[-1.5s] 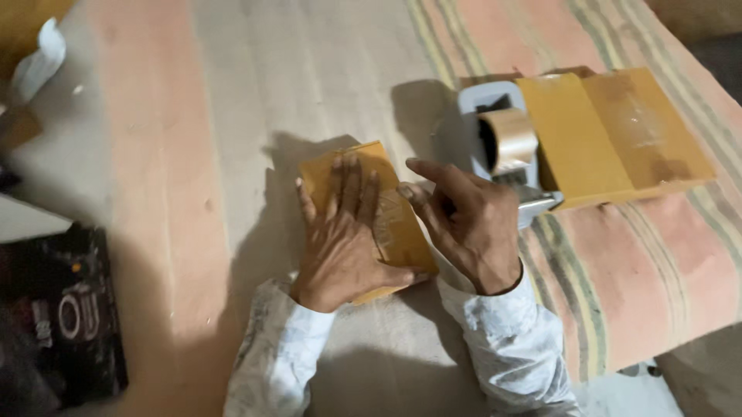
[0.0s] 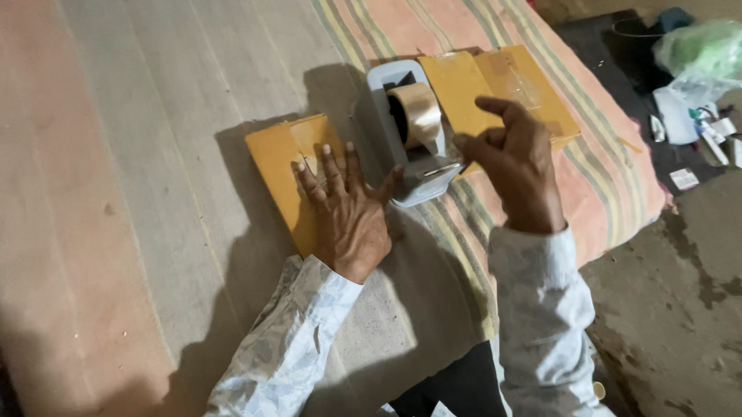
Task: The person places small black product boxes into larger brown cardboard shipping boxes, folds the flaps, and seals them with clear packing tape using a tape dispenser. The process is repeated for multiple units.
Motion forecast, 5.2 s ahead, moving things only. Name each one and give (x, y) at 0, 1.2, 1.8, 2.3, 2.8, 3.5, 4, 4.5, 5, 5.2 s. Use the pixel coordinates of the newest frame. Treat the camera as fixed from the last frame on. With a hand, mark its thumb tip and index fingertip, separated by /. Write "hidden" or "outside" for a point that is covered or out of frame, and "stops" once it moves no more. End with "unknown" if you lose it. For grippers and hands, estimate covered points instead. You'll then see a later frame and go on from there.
deep brown cardboard box: (311, 189) (301, 182) (323, 184) (315, 189) (324, 185) (323, 189) (321, 185) (296, 204) (284, 164) (271, 177)
left hand: (378, 216)/(399, 161) (382, 229)/(353, 141) (279, 141)/(251, 97) (283, 131)/(248, 86) (304, 153)/(294, 108) (286, 138)/(249, 95) (285, 133)/(277, 117) (249, 171)/(231, 186) (246, 148)/(236, 115) (241, 140)/(215, 140)
right hand: (463, 143)/(482, 105) (442, 222)/(457, 177) (320, 161)/(334, 109) (321, 163)/(339, 128) (333, 175)/(352, 147) (272, 228)/(289, 151) (276, 249)/(293, 158) (309, 266)/(304, 204) (255, 147)/(275, 110) (256, 138)/(274, 128)

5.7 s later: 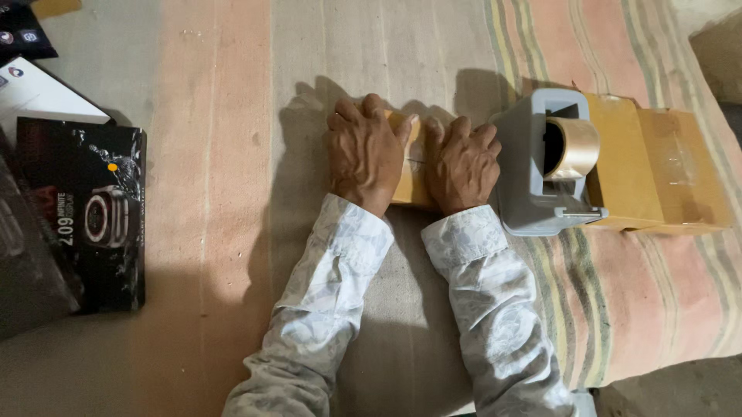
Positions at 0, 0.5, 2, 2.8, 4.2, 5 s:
deep brown cardboard box: (410, 160) (405, 158) (387, 170) (390, 156) (397, 151) (401, 164)
left hand: (409, 120)/(364, 119) (407, 119)/(356, 90) (379, 126)/(354, 132) (332, 77)/(337, 95) (363, 202)/(384, 105) (406, 123)/(377, 109)
right hand: (430, 125)/(455, 136) (422, 128)/(459, 132) (384, 222)/(402, 116) (384, 141)/(415, 101) (412, 207)/(426, 119) (417, 127)/(437, 128)

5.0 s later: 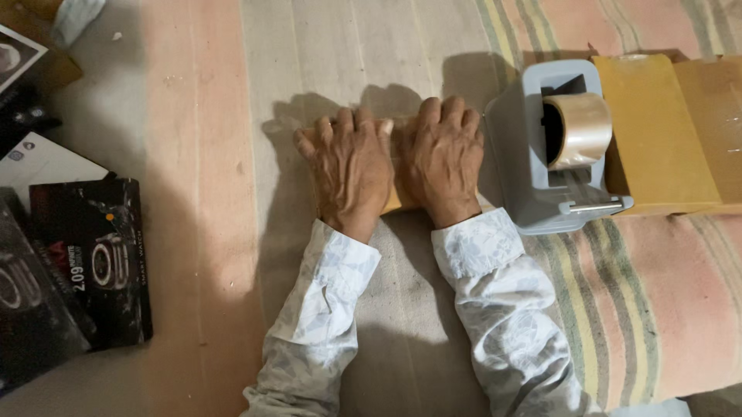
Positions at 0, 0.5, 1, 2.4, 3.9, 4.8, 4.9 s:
deep brown cardboard box: (394, 162) (388, 169) (385, 165) (380, 160) outside hidden hidden
left hand: (388, 119)/(360, 109) (375, 123)/(360, 131) (360, 123)/(334, 128) (343, 137)/(319, 114) (295, 126)/(305, 126) (262, 120)/(279, 125) (215, 129)/(238, 127)
right hand: (406, 119)/(429, 115) (384, 128)/(402, 118) (374, 126)/(418, 112) (400, 125)/(451, 89) outside (459, 143)/(440, 141) (348, 136)/(333, 133)

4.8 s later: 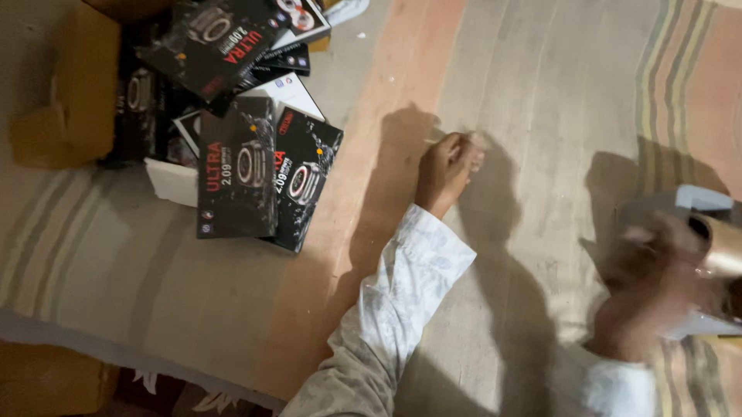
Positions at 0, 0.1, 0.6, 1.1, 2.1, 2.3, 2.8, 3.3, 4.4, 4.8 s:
flat brown cardboard box: hidden outside outside outside (520, 226) (506, 206) (466, 252) (507, 256) (575, 258) (576, 243)
black ULTRA smartwatch box: (301, 180) (301, 180) (301, 180) (301, 180) (301, 180) (303, 190) (458, 173) (569, 172) (658, 186) (658, 186)
left hand: (472, 140)/(474, 148) (439, 131)/(449, 136) (365, 7)/outside outside (477, 193)/(479, 154) (383, 160)/(354, 116) (489, 208)/(490, 124) (544, 211)/(519, 136) (634, 237)/(647, 205) (588, 200)/(590, 183)
right hand: (670, 220)/(642, 212) (557, 178)/(539, 171) (470, 187)/(461, 188) (484, 191)/(489, 183) (582, 190)/(575, 179) (577, 188)/(567, 187) (528, 218)/(522, 220) (615, 203)/(604, 204) (637, 231)/(616, 229) (639, 199)/(601, 198)

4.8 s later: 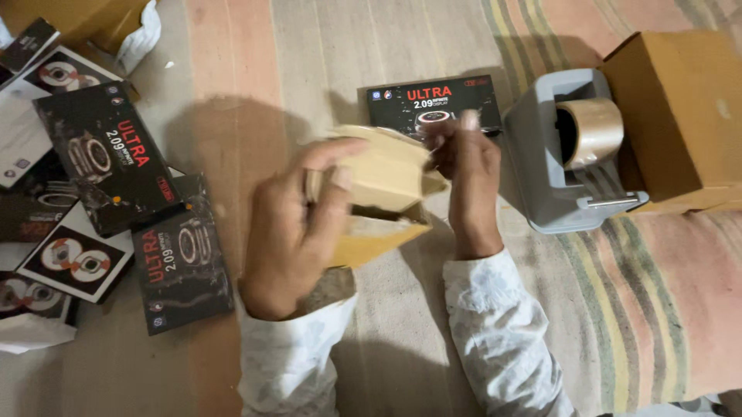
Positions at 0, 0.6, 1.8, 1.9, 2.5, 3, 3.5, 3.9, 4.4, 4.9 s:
flat brown cardboard box: (365, 220) (311, 217) (305, 237) (309, 239) (282, 203) (315, 197) (315, 200) (322, 208) (317, 203) (320, 211)
black ULTRA smartwatch box: (431, 109) (371, 108) (436, 129) (431, 130) (244, 158) (276, 156) (286, 158) (297, 166) (288, 163) (268, 183)
left hand: (345, 171)/(356, 146) (263, 159)/(292, 140) (297, 174)/(320, 158) (298, 173)/(322, 160) (227, 134)/(237, 125) (281, 134)/(279, 137) (266, 141)/(291, 141) (284, 150)/(284, 140) (273, 148)/(273, 134) (294, 162)/(292, 143)
right hand: (458, 123)/(434, 136) (422, 122)/(447, 127) (562, 97)/(579, 61) (563, 92)/(584, 54) (316, 190)/(354, 93) (332, 163)/(349, 151) (348, 164)/(361, 139) (363, 171)/(381, 93) (386, 139)/(388, 121) (376, 152)/(394, 133)

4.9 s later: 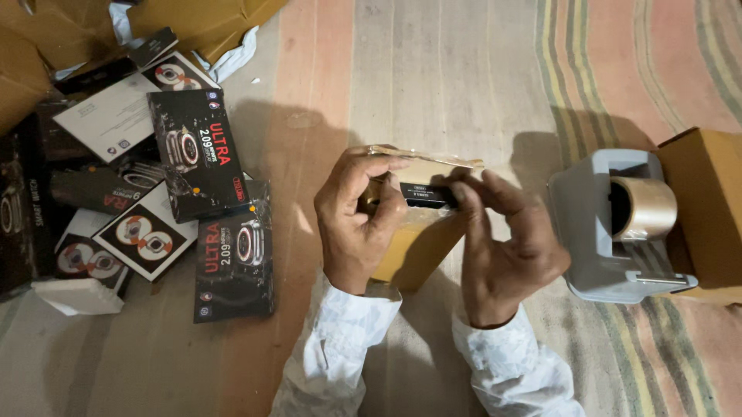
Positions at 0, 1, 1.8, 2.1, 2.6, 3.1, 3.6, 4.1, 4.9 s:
flat brown cardboard box: (412, 229) (414, 233) (402, 230) (428, 255) (439, 267) (437, 259) (439, 261) (432, 261) (419, 254)
left hand: (389, 183)/(396, 166) (397, 182)/(408, 172) (451, 256)/(455, 163) (465, 285)/(515, 233) (532, 264)/(535, 238) (597, 294)/(521, 237) (597, 294)/(521, 236) (577, 290)/(520, 227) (479, 290)/(436, 226)
right hand: (466, 187)/(488, 173) (466, 185)/(464, 176) (461, 186)/(471, 188) (524, 256)/(534, 260) (680, 273)/(730, 248) (671, 263)/(714, 250) (668, 291)/(694, 289) (632, 312)/(632, 301) (471, 262)/(491, 203)

